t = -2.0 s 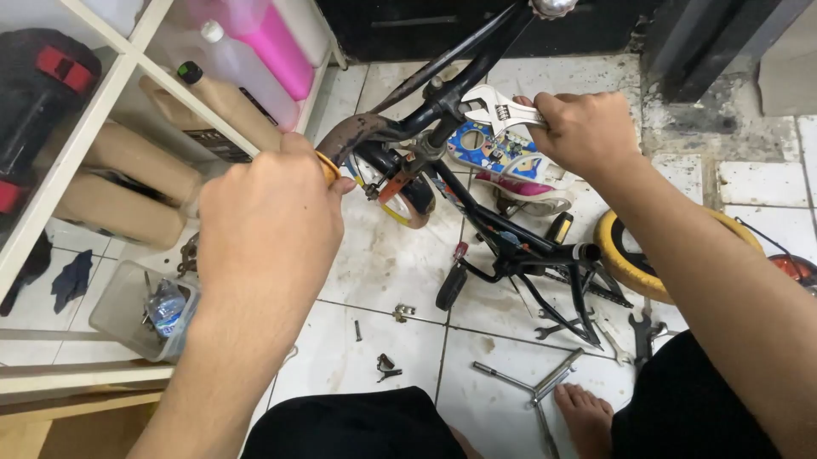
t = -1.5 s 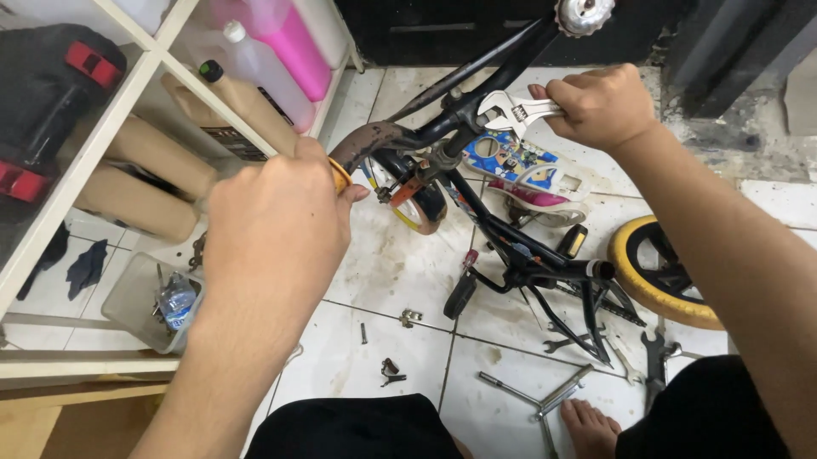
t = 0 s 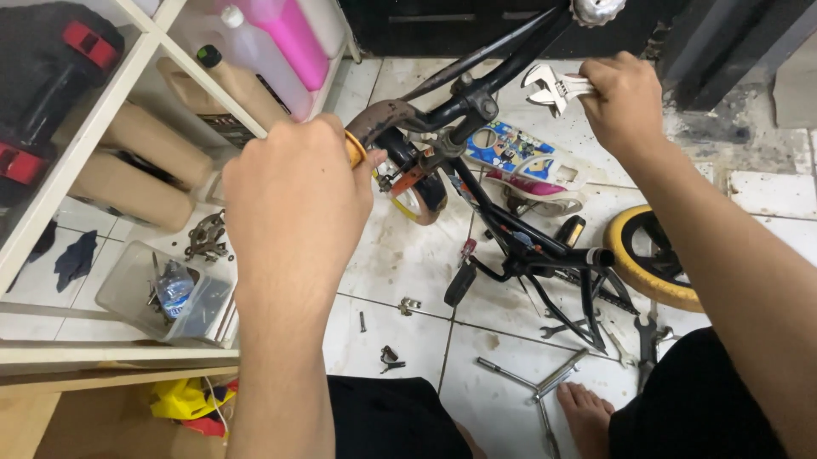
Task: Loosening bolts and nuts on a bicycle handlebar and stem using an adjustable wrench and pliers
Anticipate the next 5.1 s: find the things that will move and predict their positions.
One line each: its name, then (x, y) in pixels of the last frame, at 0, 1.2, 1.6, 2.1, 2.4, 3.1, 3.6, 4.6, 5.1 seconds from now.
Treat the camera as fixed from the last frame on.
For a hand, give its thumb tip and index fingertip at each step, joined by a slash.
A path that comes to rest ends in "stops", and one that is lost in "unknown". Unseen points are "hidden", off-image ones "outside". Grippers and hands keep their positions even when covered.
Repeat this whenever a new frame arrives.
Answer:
silver adjustable wrench: (574, 87) (513, 170) (509, 169) (523, 149) (518, 150) (520, 153) (521, 154) (527, 152) (527, 159)
left hand: (365, 154)/(323, 164) (375, 155)/(319, 175) (372, 159)/(317, 179) (371, 160)/(322, 180) (371, 162)/(320, 181) (373, 163)/(318, 178) (372, 163)/(317, 178) (376, 162)/(321, 185) (365, 175)/(325, 182)
right hand: (588, 93)/(584, 78) (508, 178)/(510, 213) (500, 171)/(498, 208) (516, 149)/(522, 187) (510, 147)/(515, 184) (511, 152)/(527, 193) (519, 138)/(529, 185) (513, 154)/(520, 169) (527, 177)/(530, 145)

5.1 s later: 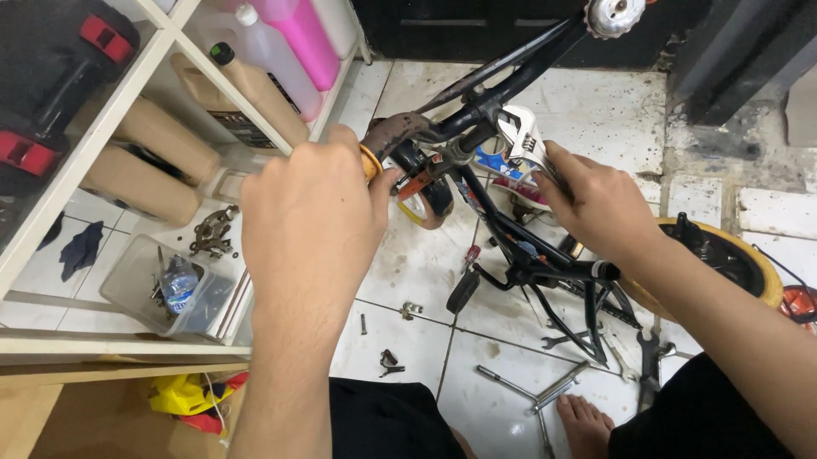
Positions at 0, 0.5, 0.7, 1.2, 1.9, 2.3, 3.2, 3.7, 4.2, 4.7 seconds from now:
silver adjustable wrench: (543, 162) (553, 139) (564, 110) (561, 107) (548, 153) (530, 188) (534, 186) (511, 199) (498, 197) (498, 194)
left hand: (378, 173)/(337, 178) (362, 181)/(331, 179) (374, 184)/(330, 181) (375, 169)/(337, 169) (391, 165)/(334, 178) stops
right hand: (542, 181)/(545, 148) (565, 154)/(561, 124) (581, 104)/(594, 90) (574, 96)/(585, 94) (535, 166)/(542, 197) (522, 209)/(541, 229) (529, 201)/(537, 233) (497, 205)/(489, 228) (486, 198)/(480, 227) (488, 194)/(480, 222)

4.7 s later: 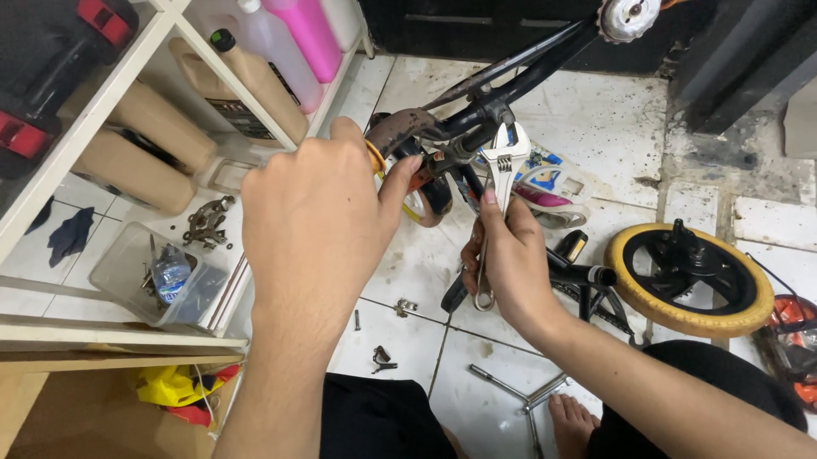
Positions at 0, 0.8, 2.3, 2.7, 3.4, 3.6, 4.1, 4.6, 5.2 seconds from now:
silver adjustable wrench: (502, 191) (503, 189) (498, 175) (496, 183) (527, 189) (543, 177) (554, 120) (555, 96) (570, 118)
small black bicycle with handlebar: (474, 139) (478, 141) (475, 152) (466, 159) (461, 156) (459, 158) (458, 154) (464, 150) (469, 152)
left hand: (400, 157)/(339, 174) (401, 157)/(338, 177) (378, 170)/(343, 177) (379, 170)/(341, 177) (392, 176)/(343, 180) (395, 178)/(346, 182) (388, 173)/(343, 176) (383, 174)/(343, 176) (391, 172)/(345, 177)
right hand: (492, 191)/(482, 219) (496, 185)/(486, 216) (491, 169)/(477, 187) (490, 177)/(482, 207) (507, 218)/(508, 198) (535, 206)/(550, 177) (565, 134)/(557, 99) (573, 96)/(561, 74) (586, 133)/(586, 107)

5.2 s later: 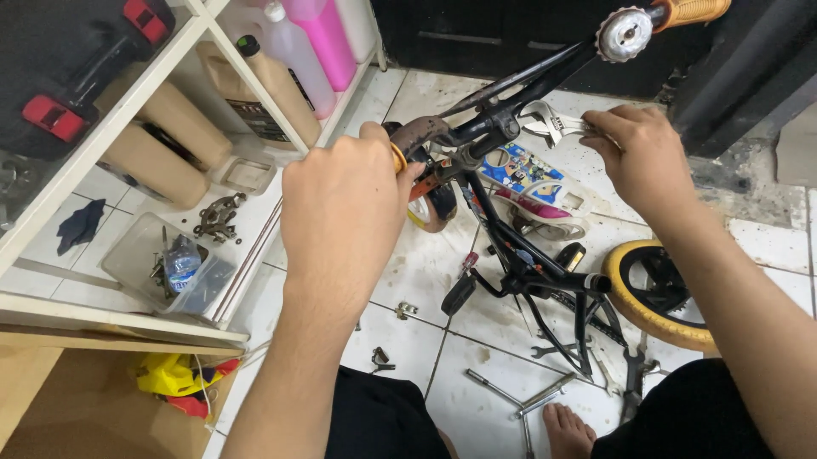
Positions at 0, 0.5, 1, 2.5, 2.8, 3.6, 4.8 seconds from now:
silver adjustable wrench: (574, 126) (552, 191) (520, 201) (494, 194) (487, 194) (503, 185) (494, 188)
right hand: (589, 140)/(589, 117) (542, 214)/(541, 216) (503, 220)/(506, 219) (473, 194)/(470, 199) (471, 196)/(466, 208) (492, 185)/(486, 199) (458, 207)/(480, 211)

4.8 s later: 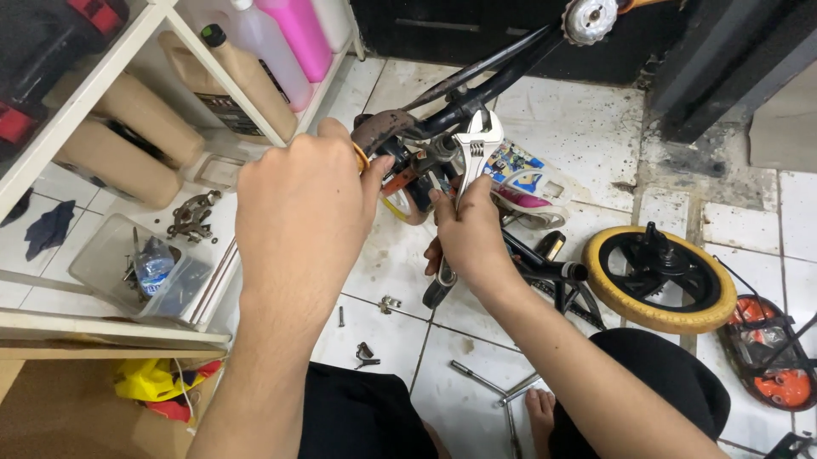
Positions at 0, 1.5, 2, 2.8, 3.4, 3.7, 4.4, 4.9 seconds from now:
silver adjustable wrench: (470, 176) (540, 122) (534, 79) (539, 121) (547, 114) (552, 97) (528, 166) (483, 194)
small black bicycle with handlebar: (452, 139) (439, 134) (436, 127) (430, 130) (440, 128) (442, 133) (454, 133) (450, 135)
right hand: (434, 197)/(456, 200) (554, 134)/(556, 118) (556, 75)/(535, 63) (555, 135)/(536, 109) (559, 117)/(543, 102) (575, 93)/(551, 75) (492, 179)/(497, 186) (477, 194)/(469, 202)

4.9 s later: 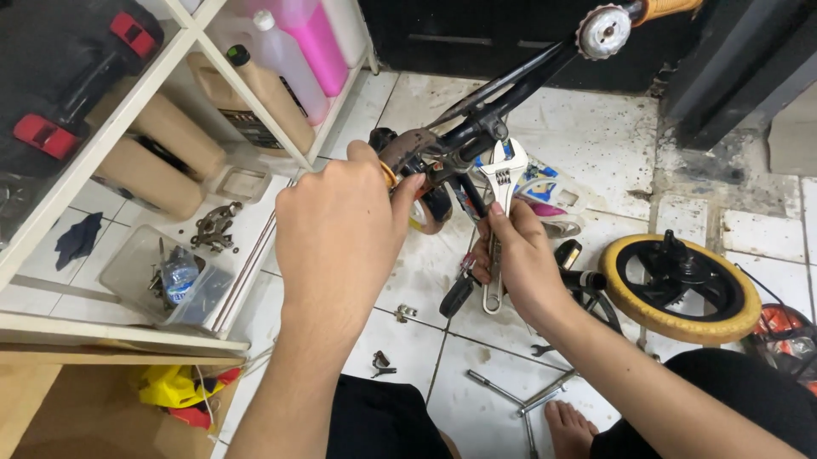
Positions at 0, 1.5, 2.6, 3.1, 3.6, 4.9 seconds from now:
silver adjustable wrench: (502, 207) (498, 191) (544, 174) (551, 139) (541, 107) (523, 191)
left hand: (409, 175)/(356, 189) (414, 180)/(362, 193) (402, 180)/(348, 195) (401, 187)/(350, 205) (400, 185)/(351, 208) (410, 184)/(356, 202)
right hand: (496, 207)/(488, 215) (496, 187)/(487, 202) (538, 185)/(543, 156) (555, 154)/(551, 132) (554, 108)/(546, 85) (512, 202)/(513, 210)

